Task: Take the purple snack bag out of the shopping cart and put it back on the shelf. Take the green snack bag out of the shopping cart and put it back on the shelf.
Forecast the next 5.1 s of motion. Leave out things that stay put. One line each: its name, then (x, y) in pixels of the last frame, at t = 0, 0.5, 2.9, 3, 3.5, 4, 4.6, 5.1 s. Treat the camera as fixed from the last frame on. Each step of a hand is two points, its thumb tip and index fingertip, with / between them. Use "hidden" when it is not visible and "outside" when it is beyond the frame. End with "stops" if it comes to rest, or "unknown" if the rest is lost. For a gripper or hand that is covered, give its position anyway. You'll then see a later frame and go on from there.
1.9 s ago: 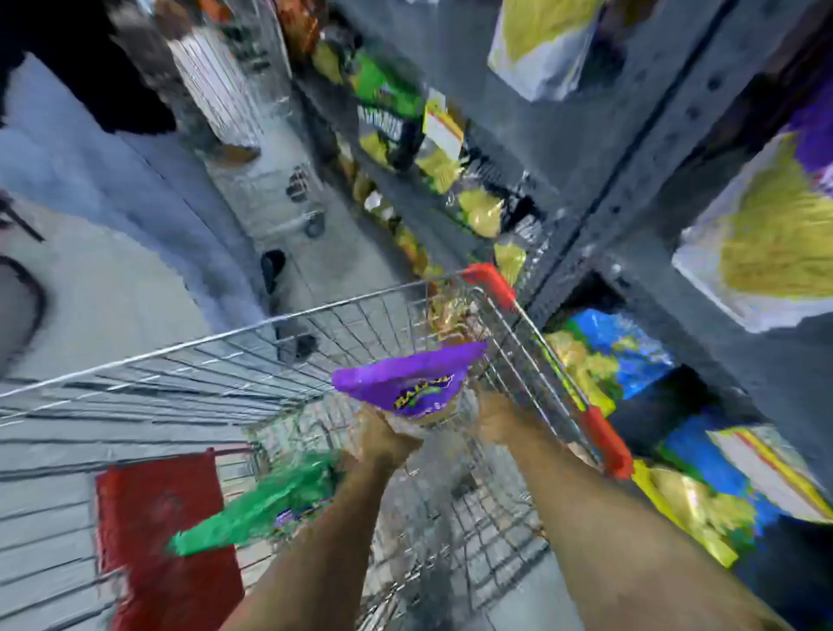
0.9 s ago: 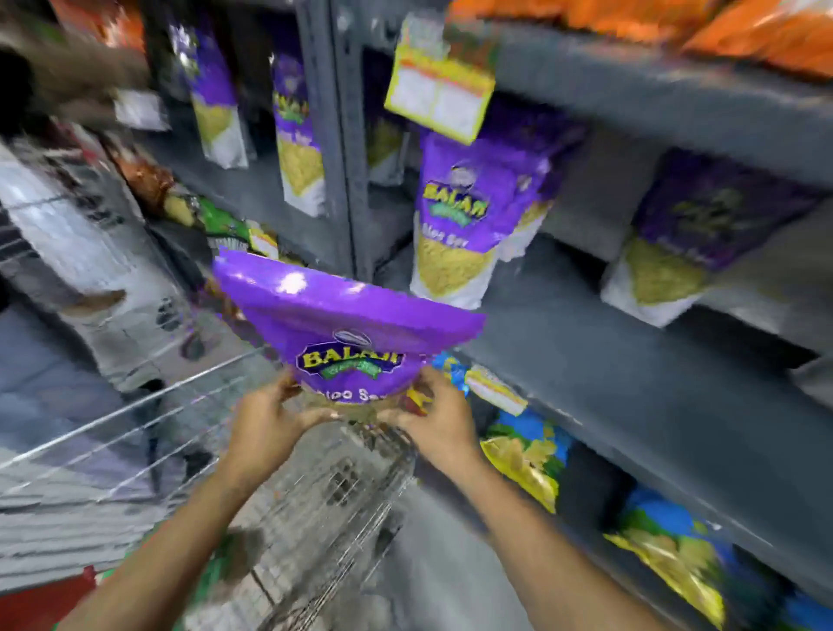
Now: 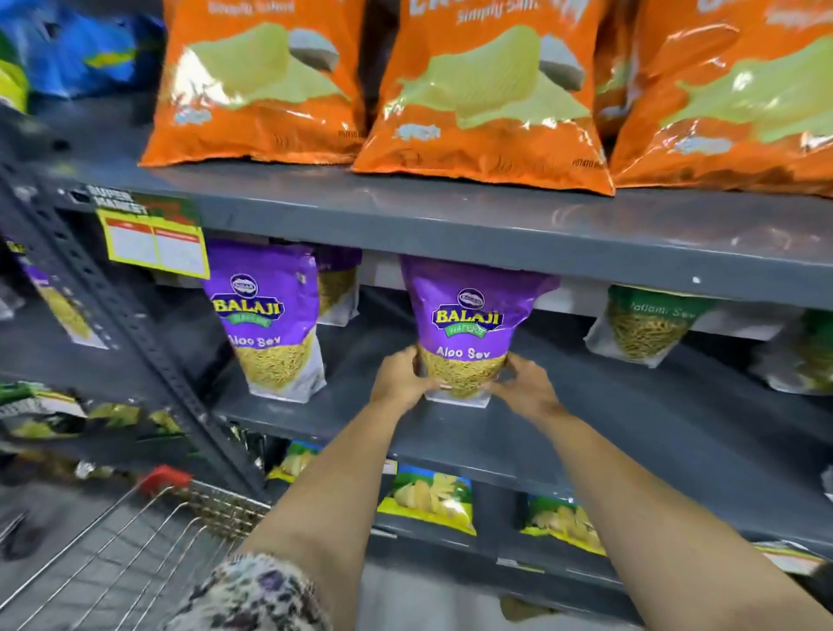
green Balaji Ratlami Sev bag: outside outside (709, 424) (739, 411) (713, 387) (733, 391) (736, 402) (740, 406)
left hand: (447, 389)/(428, 365) (408, 428)/(397, 414) (609, 448)/(593, 451) (650, 440)/(629, 446) (637, 448)/(624, 395) (678, 461)/(641, 405) (666, 469)/(637, 418) (662, 477)/(625, 417)
right hand: (482, 386)/(487, 371) (495, 396)/(498, 390) (699, 494)/(695, 443) (717, 466)/(718, 419) (716, 461)/(731, 416) (715, 463)/(722, 425) (724, 476)/(728, 442) (740, 482)/(783, 453)

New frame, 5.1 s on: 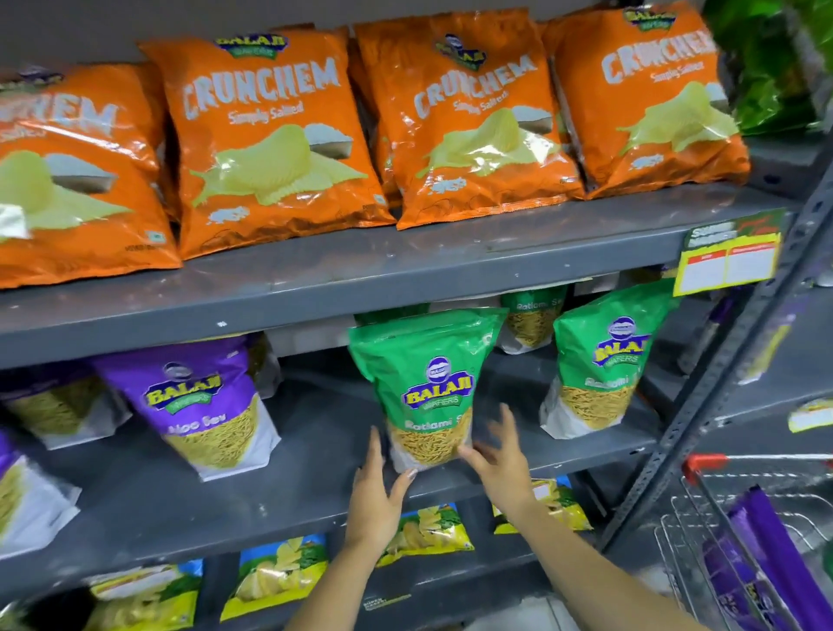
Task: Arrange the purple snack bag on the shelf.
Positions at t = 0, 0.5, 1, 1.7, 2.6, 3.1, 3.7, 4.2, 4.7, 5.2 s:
purple Balaji Aloo Sev bag: (197, 406) (197, 406) (198, 407) (189, 432) (160, 441) (164, 439) (180, 428) stops
purple Balaji Aloo Sev bag: (23, 501) (23, 501) (23, 501) (23, 501) (23, 501) (23, 501) (23, 501) outside outside outside
left hand: (410, 468)/(375, 427) (206, 479)/(146, 455) (210, 462)/(199, 424) (202, 501)/(190, 463) (213, 516)/(185, 461) (216, 503)/(188, 460) (19, 578)/outside (8, 540)/outside outside (4, 544)/outside
right hand: (464, 446)/(493, 409) (270, 466)/(281, 422) (224, 456)/(242, 411) (214, 493)/(242, 438) (220, 359)/(201, 363) (213, 348)/(189, 345) (51, 546)/(27, 541) (27, 513)/(44, 498) outside outside

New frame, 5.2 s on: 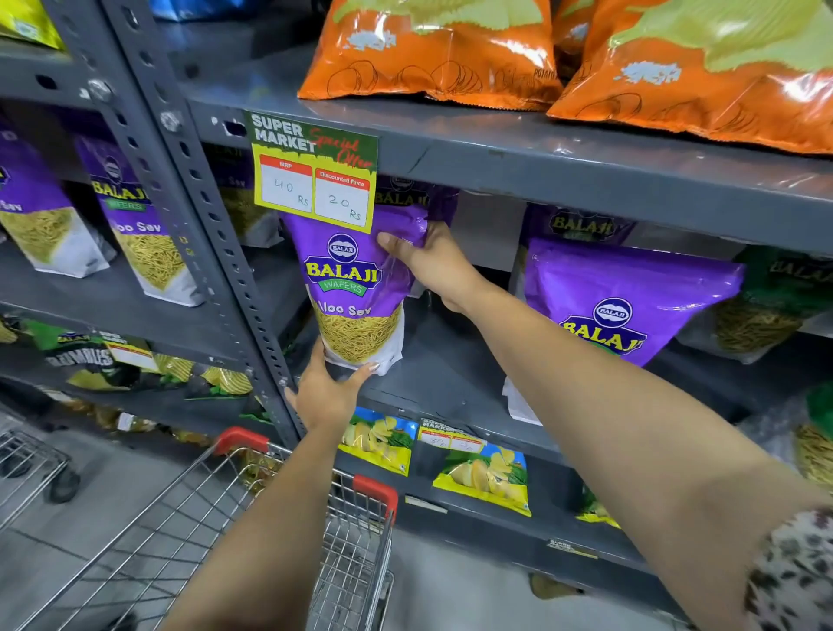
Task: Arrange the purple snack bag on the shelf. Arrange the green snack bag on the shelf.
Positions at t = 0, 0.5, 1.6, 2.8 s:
green Balaji Ratlami Sev bag: (800, 436) (800, 436) outside (826, 394)
left hand: (376, 360)/(326, 335) (373, 374)/(313, 353) (816, 507)/(809, 407) outside
right hand: (381, 237)/(378, 232) (431, 302)/(440, 265) outside outside

